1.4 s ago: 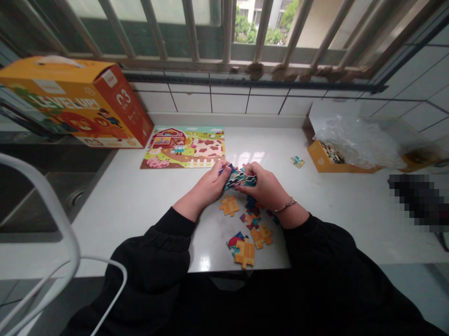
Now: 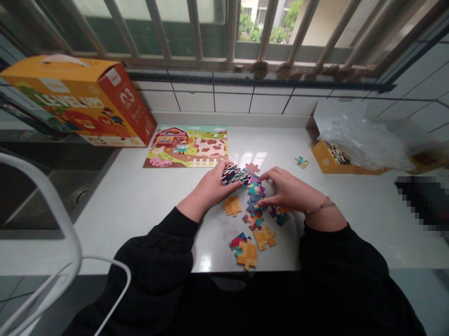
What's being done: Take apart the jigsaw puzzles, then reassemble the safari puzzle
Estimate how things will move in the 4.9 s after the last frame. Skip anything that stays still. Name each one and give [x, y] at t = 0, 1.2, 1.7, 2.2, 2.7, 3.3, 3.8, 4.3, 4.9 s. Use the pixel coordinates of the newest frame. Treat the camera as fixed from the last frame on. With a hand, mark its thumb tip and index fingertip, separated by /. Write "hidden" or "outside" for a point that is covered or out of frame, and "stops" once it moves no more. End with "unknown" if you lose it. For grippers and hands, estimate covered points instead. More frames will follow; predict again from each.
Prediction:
thick stack of puzzle pieces: [234, 175] [225, 171] [227, 172] [234, 175] stops
small bunch of blue-teal puzzle pieces: [255, 191] [252, 176] [257, 183] hidden hidden hidden hidden hidden hidden
pinkish-brown puzzle piece: [253, 169] [253, 169] [253, 169] [253, 169] [252, 169] [259, 168] [273, 172] [272, 175] [268, 172]
red and dark blue puzzle piece: hidden hidden hidden [245, 172] [245, 172] [248, 172] [261, 176] [260, 183] [259, 178]
left hand: [241, 184]/[234, 170] [233, 179]/[225, 162] [234, 180]/[226, 163] [241, 186]/[236, 168] stops
right hand: [258, 202]/[258, 184] [247, 186]/[251, 172] [249, 190]/[256, 187] [246, 187]/[250, 169] [251, 168]/[255, 170] [258, 166]/[262, 160] [269, 165]/[276, 160] [270, 170]/[267, 161] [268, 166]/[273, 160]

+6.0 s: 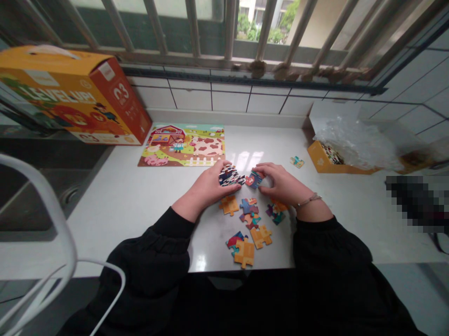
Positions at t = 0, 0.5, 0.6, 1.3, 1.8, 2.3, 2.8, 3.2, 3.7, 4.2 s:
thick stack of puzzle pieces: [231, 176] [230, 176] [231, 176] [238, 187] stops
pinkish-brown puzzle piece: [259, 175] [257, 170] [257, 169] [247, 173] [249, 172] [251, 171] [256, 170] [251, 172] [251, 173] [249, 175]
left hand: [238, 187]/[233, 169] [239, 187]/[233, 168] [238, 189]/[232, 169] [243, 200]/[245, 179] [243, 201]/[247, 179] [243, 201]/[247, 178] [243, 201]/[246, 177] [243, 202]/[243, 180] [243, 203]/[239, 179] [243, 203]/[244, 180]
right hand: [261, 188]/[251, 173] [262, 168]/[263, 175] [262, 167]/[263, 174] [249, 172]/[254, 175] [250, 172]/[252, 173] [250, 173]/[250, 172] [255, 167]/[256, 168] [247, 175]/[251, 171] [249, 174]/[249, 169] [248, 181]/[252, 182]

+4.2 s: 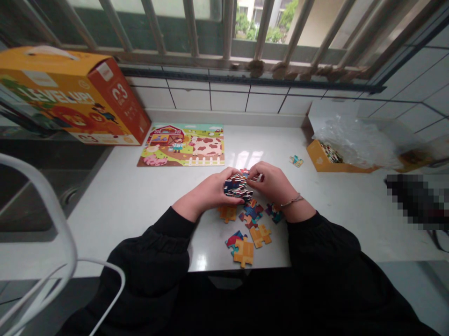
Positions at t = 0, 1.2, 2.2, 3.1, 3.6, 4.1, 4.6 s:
thick stack of puzzle pieces: [237, 188] [238, 188] [227, 171] [227, 171] [227, 172] [229, 173] [230, 173]
orange-backed blue puzzle piece: [228, 213] [228, 213] [228, 213] [248, 183] [241, 182] hidden hidden
left hand: [242, 203]/[243, 179] [242, 203]/[245, 178] [232, 183]/[226, 163] [234, 183]/[228, 157] [237, 192]/[227, 155] [233, 186]/[231, 158] [234, 187]/[232, 159]
right hand: [248, 180]/[251, 181] [250, 167]/[252, 166] [243, 178]/[252, 185] [244, 184]/[241, 185] [243, 187]/[235, 181] [247, 208]/[246, 195] [251, 221]/[246, 205]

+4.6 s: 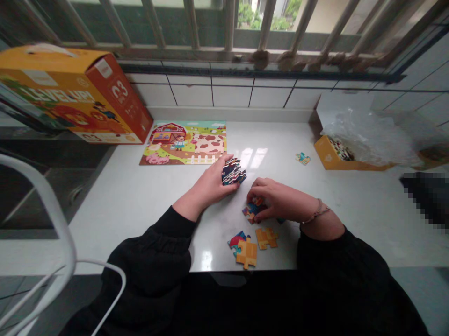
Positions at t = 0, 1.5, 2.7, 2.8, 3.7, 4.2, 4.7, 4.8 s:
thick stack of puzzle pieces: [233, 172] [239, 181] [242, 183] [241, 185] [248, 180] stops
small bunch of multicolored puzzle pieces: [254, 208] [254, 186] hidden hidden hidden hidden hidden hidden
left hand: [237, 185]/[235, 157] [246, 204]/[245, 163] [234, 159]/[238, 162] [233, 157]/[238, 162] [254, 197]/[252, 168] stops
right hand: [254, 221]/[249, 205] [249, 193]/[254, 185] [237, 199]/[237, 168] [236, 200]/[235, 168] [251, 197]/[249, 167] [285, 206]/[289, 195] [293, 213]/[290, 214] [286, 217]/[288, 212]

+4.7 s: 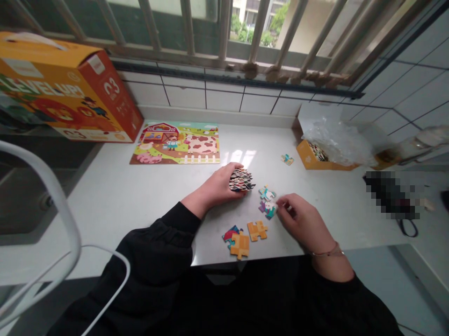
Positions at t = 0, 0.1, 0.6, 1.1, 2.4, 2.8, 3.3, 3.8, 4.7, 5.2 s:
purple and teal puzzle piece: [267, 208] [267, 208] [266, 209] [268, 200] [268, 195] stops
orange-backed teal puzzle piece: [240, 245] [240, 245] [240, 245] [240, 245] [240, 244] [246, 245] [234, 234] [237, 238] [252, 237] [251, 255]
red, blue and teal puzzle piece: [231, 234] [231, 234] [231, 234] [231, 234] [231, 234] [231, 234] [228, 235] [232, 234] [246, 234] hidden
right hand: [279, 207]/[277, 208] [274, 211]/[275, 206] [271, 218]/[272, 211] [270, 208]/[276, 204] [244, 245]/[245, 222] [247, 246]/[252, 245] [230, 249]/[232, 230] [240, 240]/[238, 236] [257, 243]/[246, 237] [254, 257]/[243, 250]

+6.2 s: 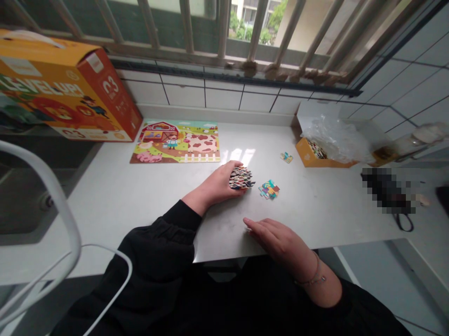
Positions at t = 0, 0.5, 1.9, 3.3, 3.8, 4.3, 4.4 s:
orange-backed yellow and teal puzzle piece: [270, 189] [270, 189] [265, 192] [264, 194] [240, 202] stops
orange-backed teal puzzle piece: [249, 231] [265, 189] hidden [268, 194] [262, 193] [252, 191] hidden
left hand: [243, 191]/[244, 168] [245, 191]/[244, 168] [244, 191]/[244, 168] [244, 191]/[244, 169] [244, 191]/[245, 168] [244, 201]/[245, 166] [245, 200]/[244, 165]
right hand: [259, 235]/[244, 219] [262, 194]/[260, 182] [264, 192]/[268, 192] [261, 203]/[264, 193] [257, 199]/[257, 190] [246, 194]/[252, 191] [242, 193]/[248, 188]

